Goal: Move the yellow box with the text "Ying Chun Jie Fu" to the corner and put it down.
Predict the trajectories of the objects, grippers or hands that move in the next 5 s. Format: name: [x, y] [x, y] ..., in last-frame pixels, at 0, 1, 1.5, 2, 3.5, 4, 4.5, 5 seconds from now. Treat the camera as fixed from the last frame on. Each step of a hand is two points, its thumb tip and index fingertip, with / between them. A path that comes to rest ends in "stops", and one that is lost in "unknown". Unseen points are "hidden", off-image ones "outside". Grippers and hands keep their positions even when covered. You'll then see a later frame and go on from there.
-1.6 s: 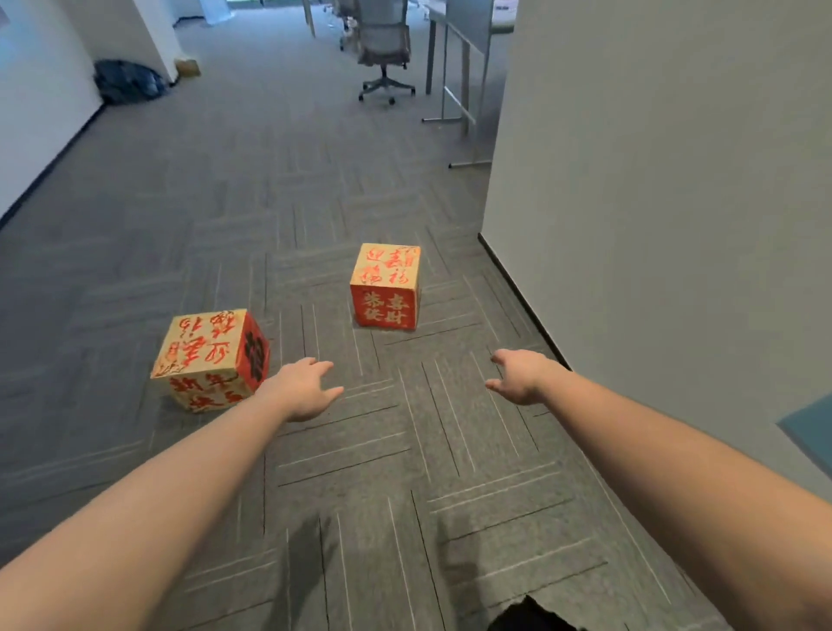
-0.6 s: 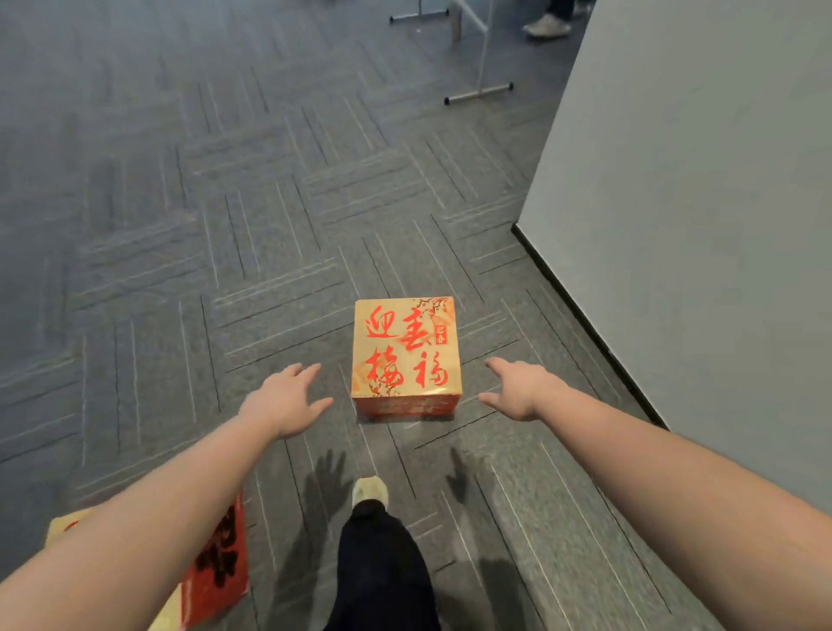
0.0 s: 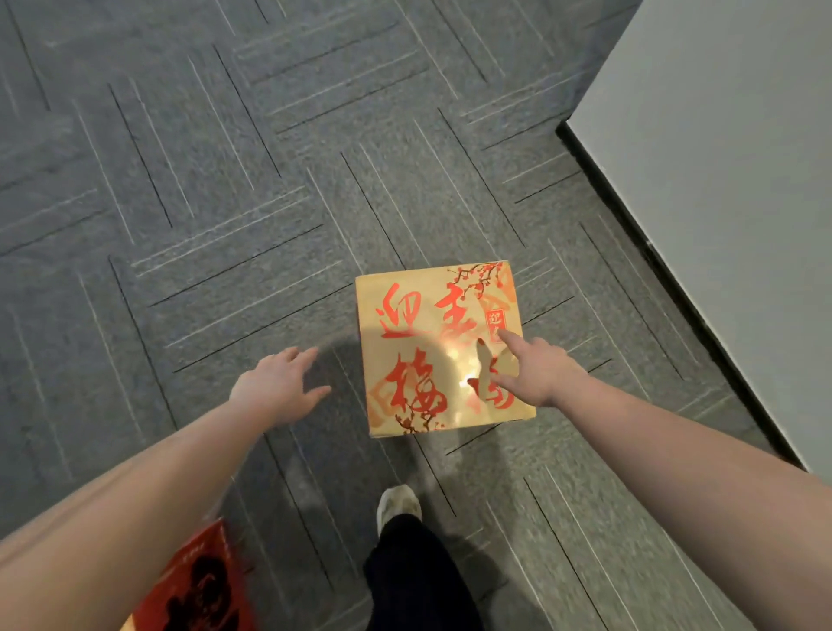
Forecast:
yellow and red Ying Chun Jie Fu box: [442, 347] [424, 339] [404, 302] hidden hidden hidden hidden hidden
left hand: [332, 383]/[315, 340] [375, 376]/[341, 315] [254, 519]/[34, 317] unknown
right hand: [487, 374]/[500, 326] [461, 366]/[491, 306] [559, 416]/[643, 189] unknown

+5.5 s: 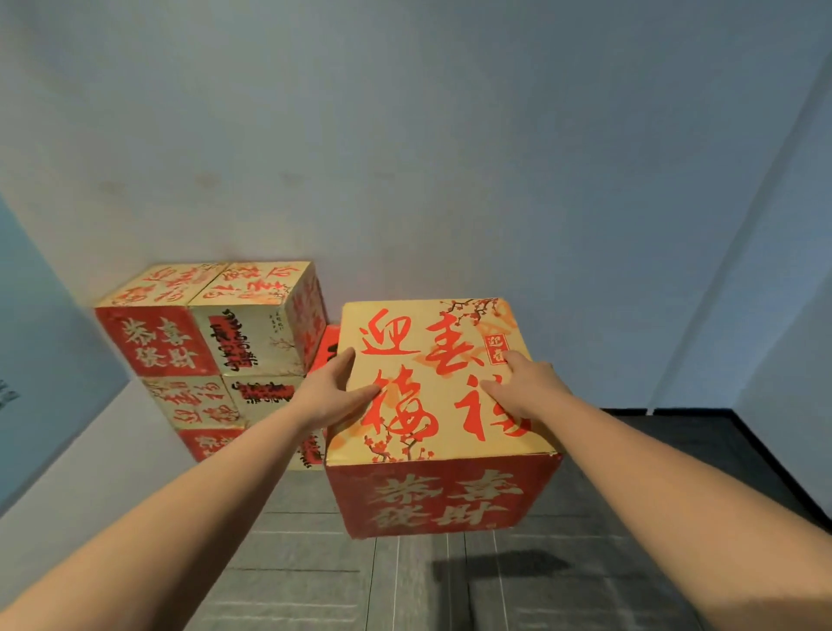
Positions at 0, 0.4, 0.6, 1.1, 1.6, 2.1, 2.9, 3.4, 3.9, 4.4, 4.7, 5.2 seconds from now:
yellow and red Ying Chun Jie Fu box: [435, 410] [421, 287] [413, 266] [388, 269] [371, 279] [360, 278] [343, 277] [333, 277] [335, 277] [336, 285] [336, 285] hidden
left hand: [383, 382]/[349, 343] [388, 276]/[369, 255] [381, 260]/[365, 245] [363, 270]/[354, 257] [348, 280]/[342, 269] [339, 281]/[332, 271] [324, 285]/[317, 279] [316, 288]/[309, 283] [318, 282]/[314, 276] [363, 255]/[361, 248] [471, 257]/[471, 247] outside
right hand: [478, 375]/[504, 349] [456, 281]/[477, 269] [444, 265]/[456, 254] [415, 278]/[427, 269] [399, 286]/[411, 277] [387, 284]/[400, 276] [369, 282]/[381, 274] [360, 285]/[372, 276] [365, 285]/[375, 273] [422, 262]/[434, 259] [537, 281]/[555, 280] outside

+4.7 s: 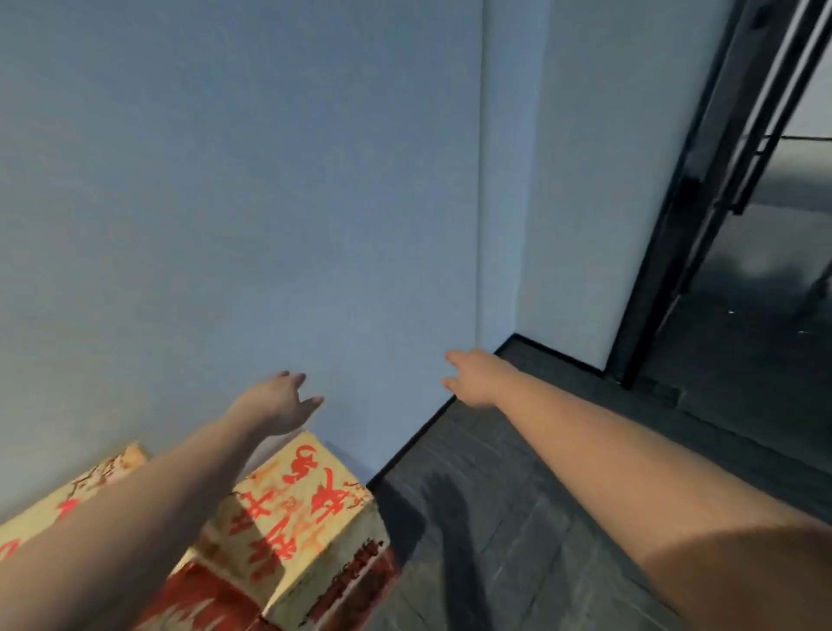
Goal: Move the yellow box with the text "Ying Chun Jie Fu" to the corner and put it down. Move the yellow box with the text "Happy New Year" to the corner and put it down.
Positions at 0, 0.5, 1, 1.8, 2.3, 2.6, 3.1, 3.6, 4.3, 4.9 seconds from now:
left hand: [322, 395]/[300, 372] outside/[831, 380] outside unknown
right hand: [443, 379]/[451, 360] outside outside unknown

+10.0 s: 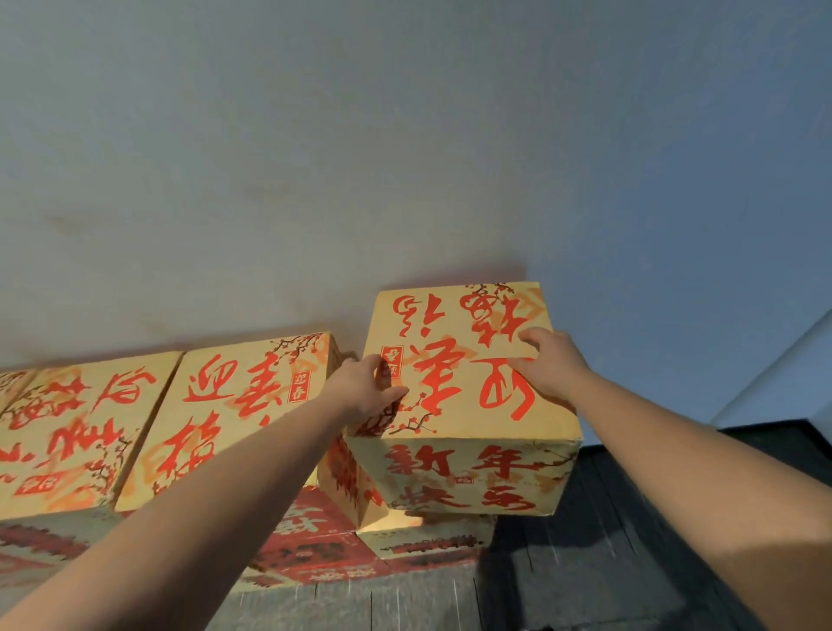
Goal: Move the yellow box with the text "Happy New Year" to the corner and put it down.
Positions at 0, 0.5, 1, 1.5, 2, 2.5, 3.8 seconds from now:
yellow Happy New Year box: [462, 390] [452, 397] [448, 399] [445, 401] [427, 406] [410, 406] [404, 406]
left hand: [409, 382]/[380, 353] [406, 401]/[376, 373] [405, 414]/[377, 381] [400, 424]/[372, 392] [384, 427]/[354, 396] [352, 410]/[344, 376] [352, 434]/[329, 393]
right hand: [510, 356]/[521, 331] [497, 370]/[503, 346] [489, 379]/[494, 353] [485, 384]/[489, 354] [470, 388]/[473, 358] [452, 390]/[456, 360] [449, 389]/[456, 355]

